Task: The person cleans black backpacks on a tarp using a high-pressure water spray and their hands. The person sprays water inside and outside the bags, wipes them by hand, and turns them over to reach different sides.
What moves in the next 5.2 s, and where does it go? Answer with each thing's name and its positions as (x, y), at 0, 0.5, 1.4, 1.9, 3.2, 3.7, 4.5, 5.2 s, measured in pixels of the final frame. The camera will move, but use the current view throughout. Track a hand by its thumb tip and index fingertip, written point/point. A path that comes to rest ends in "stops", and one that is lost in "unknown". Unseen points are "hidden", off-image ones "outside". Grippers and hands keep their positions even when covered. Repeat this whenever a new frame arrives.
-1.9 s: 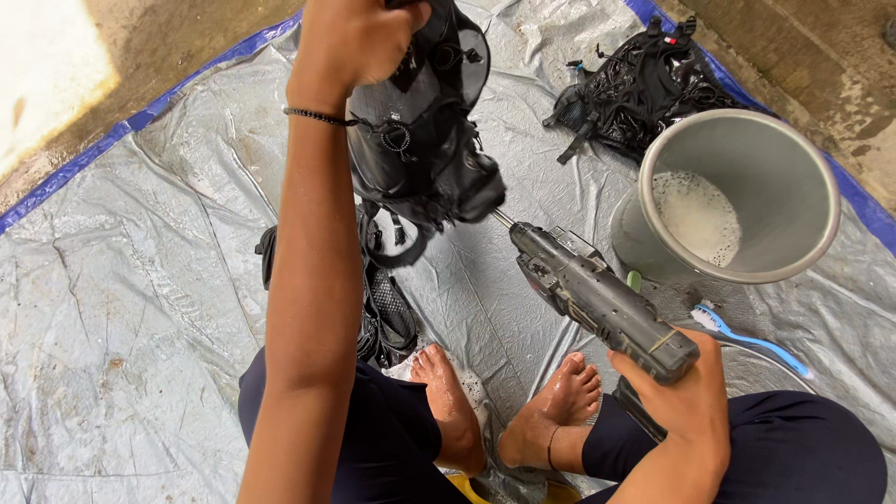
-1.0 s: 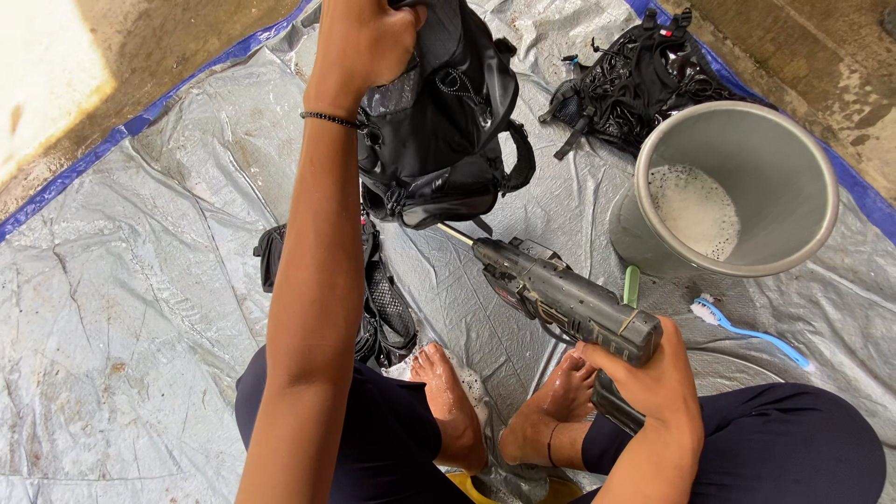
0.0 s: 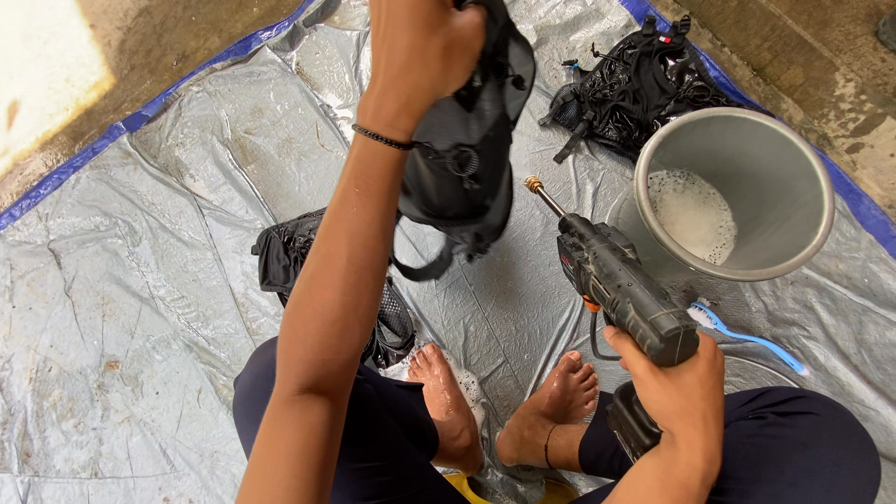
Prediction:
black cordless pressure washer gun: (619, 291) (595, 300) (587, 292) (580, 301) (576, 288) (602, 283) (622, 290) (644, 293)
black and gray backpack: (462, 140) (460, 226) (472, 239) (473, 239) (458, 254) (453, 229) (455, 233) (467, 225)
left hand: (453, 22)/(419, 5) (402, 45)/(393, 19) (476, 264)/(424, 251) (479, 264)/(443, 244) (462, 237)/(438, 229) (519, 177)/(517, 163) (473, 265)/(436, 251) (494, 187)/(493, 161)
right hand: (609, 331)/(623, 355) (585, 343)/(617, 364) (572, 315)/(596, 331) (553, 306)/(561, 319) (547, 298)/(554, 313) (574, 305)/(574, 314) (592, 307)/(595, 312) (612, 309)/(610, 317)

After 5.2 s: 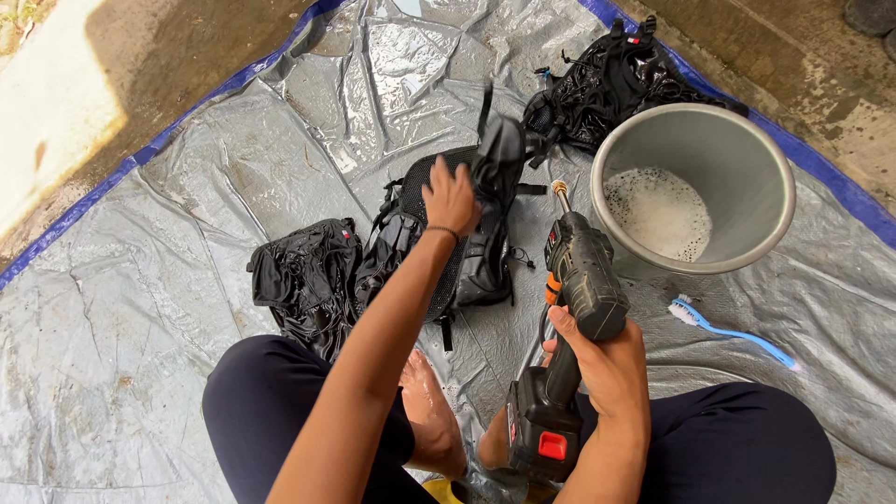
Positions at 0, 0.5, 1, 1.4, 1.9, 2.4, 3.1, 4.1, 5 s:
black cordless pressure washer gun: (582, 291) (546, 292) (531, 295) (532, 294) (538, 299) (571, 297) (580, 305) (543, 308) (477, 319)
black and gray backpack: (441, 235) (446, 246) (443, 242) (418, 249) (419, 247) (419, 247) (419, 247) (452, 246) (462, 233)
left hand: (464, 198)/(462, 172) (504, 312)/(498, 315) (498, 288)/(479, 276) (510, 246)/(507, 216) (544, 280)/(537, 229) (556, 305)/(569, 247) (555, 307)/(568, 256) (398, 243)/(401, 255) (415, 288)/(424, 277)
right hand: (551, 308)/(554, 317) (522, 293)/(525, 314) (500, 314)/(520, 316) (520, 296)/(519, 312) (511, 299)/(525, 317) (543, 298)/(559, 315) (558, 328)/(591, 275) (558, 328)/(555, 314) (493, 326)/(482, 327)

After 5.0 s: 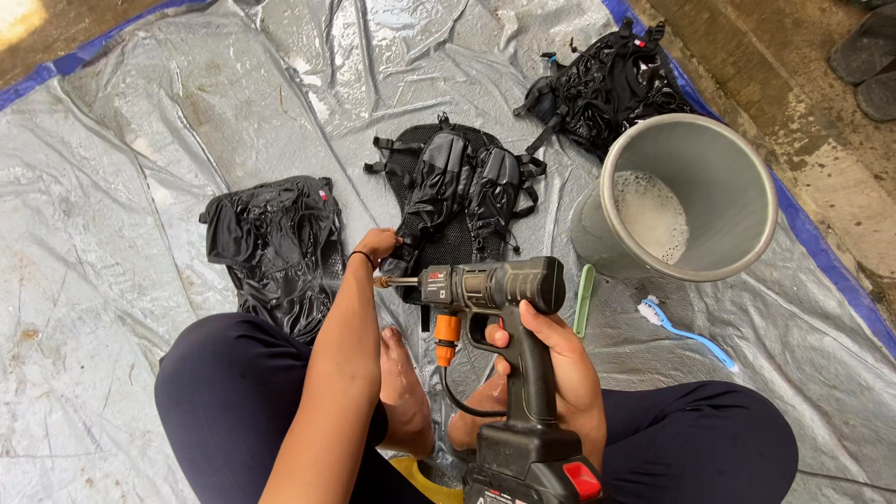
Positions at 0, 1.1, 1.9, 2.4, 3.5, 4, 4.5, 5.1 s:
black cordless pressure washer gun: (504, 297) (543, 291) (541, 296) (508, 284) (473, 295) (470, 302) (468, 294) (472, 291)
left hand: (394, 254)/(405, 244) (441, 173)/(442, 171) (401, 241)/(407, 233) (397, 219)/(399, 229) (398, 222)/(403, 228) (407, 232)/(404, 234) stops
right hand: (523, 306)/(507, 305) (561, 320)/(554, 309) (554, 331)/(563, 270) (515, 295)/(513, 284) (463, 329)/(486, 269) (457, 344)/(480, 276) (458, 333)/(485, 273) (459, 329)/(490, 266)

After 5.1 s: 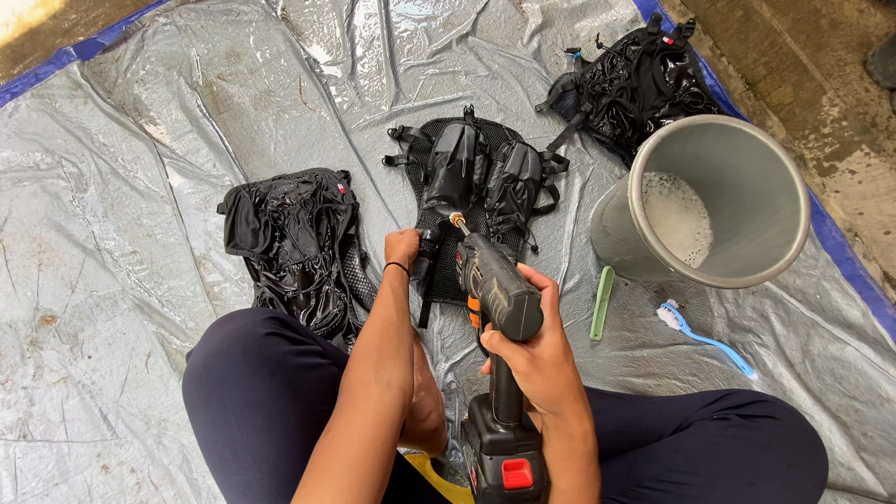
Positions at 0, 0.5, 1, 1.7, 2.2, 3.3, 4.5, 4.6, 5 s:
black cordless pressure washer gun: (497, 297) (487, 296) (525, 300) (490, 297) (505, 298) (644, 302) (722, 358) (729, 354) (604, 307)
black and gray backpack: (472, 203) (473, 199) (472, 201) (474, 200) (474, 200) (472, 201) (503, 89) (486, 86) (387, 207)
left hand: (419, 235)/(424, 237) (420, 233)/(425, 234) (423, 231)/(422, 231) (424, 230)/(423, 231) (424, 231)/(425, 232) (446, 259)/(451, 263) (429, 20)/(439, 25) outside (302, 153)/(287, 153)
right hand: (484, 336)/(515, 271) (472, 340)/(505, 271) (501, 350)/(550, 275) (473, 346)/(510, 273) (483, 349)/(525, 275) (616, 324)/(671, 275) (688, 446)/(766, 325) (697, 426)/(762, 322) (576, 351)/(631, 279)

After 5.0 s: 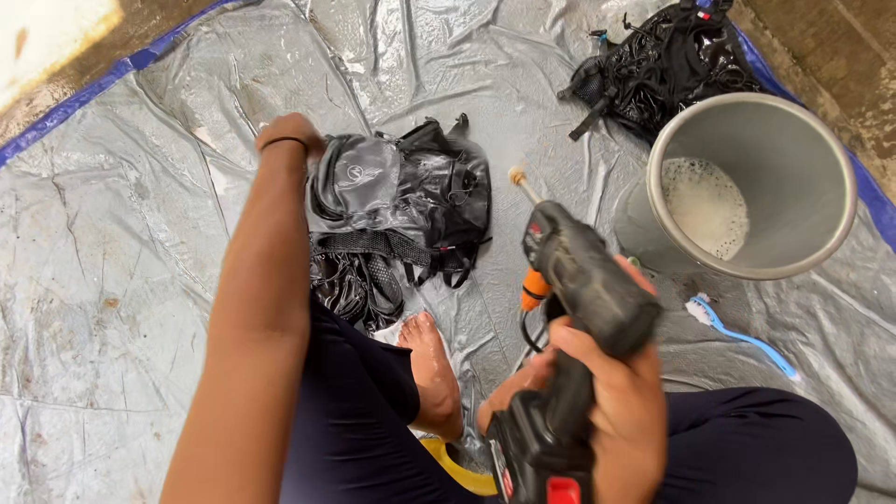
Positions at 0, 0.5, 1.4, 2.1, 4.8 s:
black cordless pressure washer gun: (585, 291) (544, 269) (610, 345) (600, 342) (581, 279)
black and gray backpack: (399, 199) (392, 196) (440, 75) (432, 123) hidden
left hand: (317, 148)/(305, 149) (486, 258)/(468, 208) outside (464, 9)/(436, 32) unknown
right hand: (553, 334)/(616, 264) (521, 314)/(570, 250) (645, 311)/(546, 444) (563, 445)/(640, 314) (557, 305)/(571, 274)

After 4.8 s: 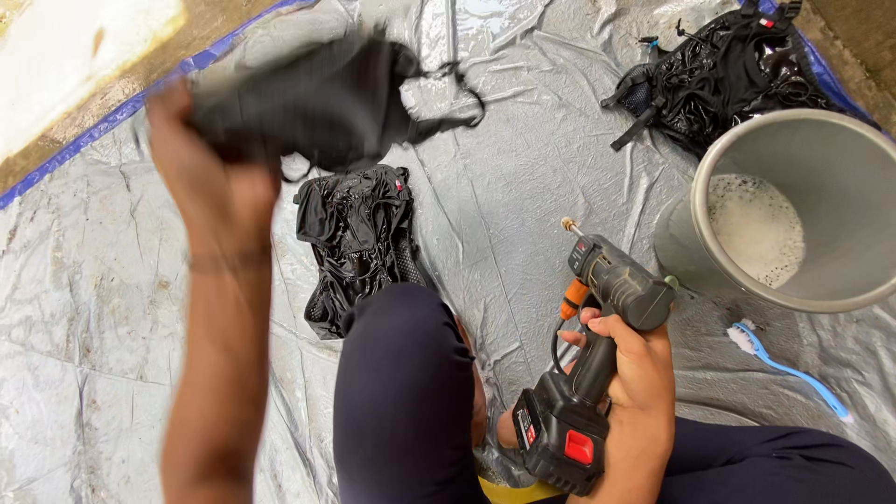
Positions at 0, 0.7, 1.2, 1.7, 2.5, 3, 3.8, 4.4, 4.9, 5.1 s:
black cordless pressure washer gun: (613, 294) (601, 277) (608, 279) (621, 272) (619, 251) (665, 300) (656, 332) stops
small black vest backpack: (728, 81) (728, 81) (728, 81) (722, 72) (565, 157) (545, 164) (546, 159) (518, 165) (520, 232) (527, 219)
right hand: (585, 319)/(603, 288) (572, 304)/(617, 265) (582, 307)/(629, 263) (594, 300)/(641, 262) (622, 288)/(632, 229) (673, 331)/(679, 305) (641, 304)/(649, 308) (570, 159)/(570, 156) (537, 216)/(538, 220) (531, 224)/(527, 210)

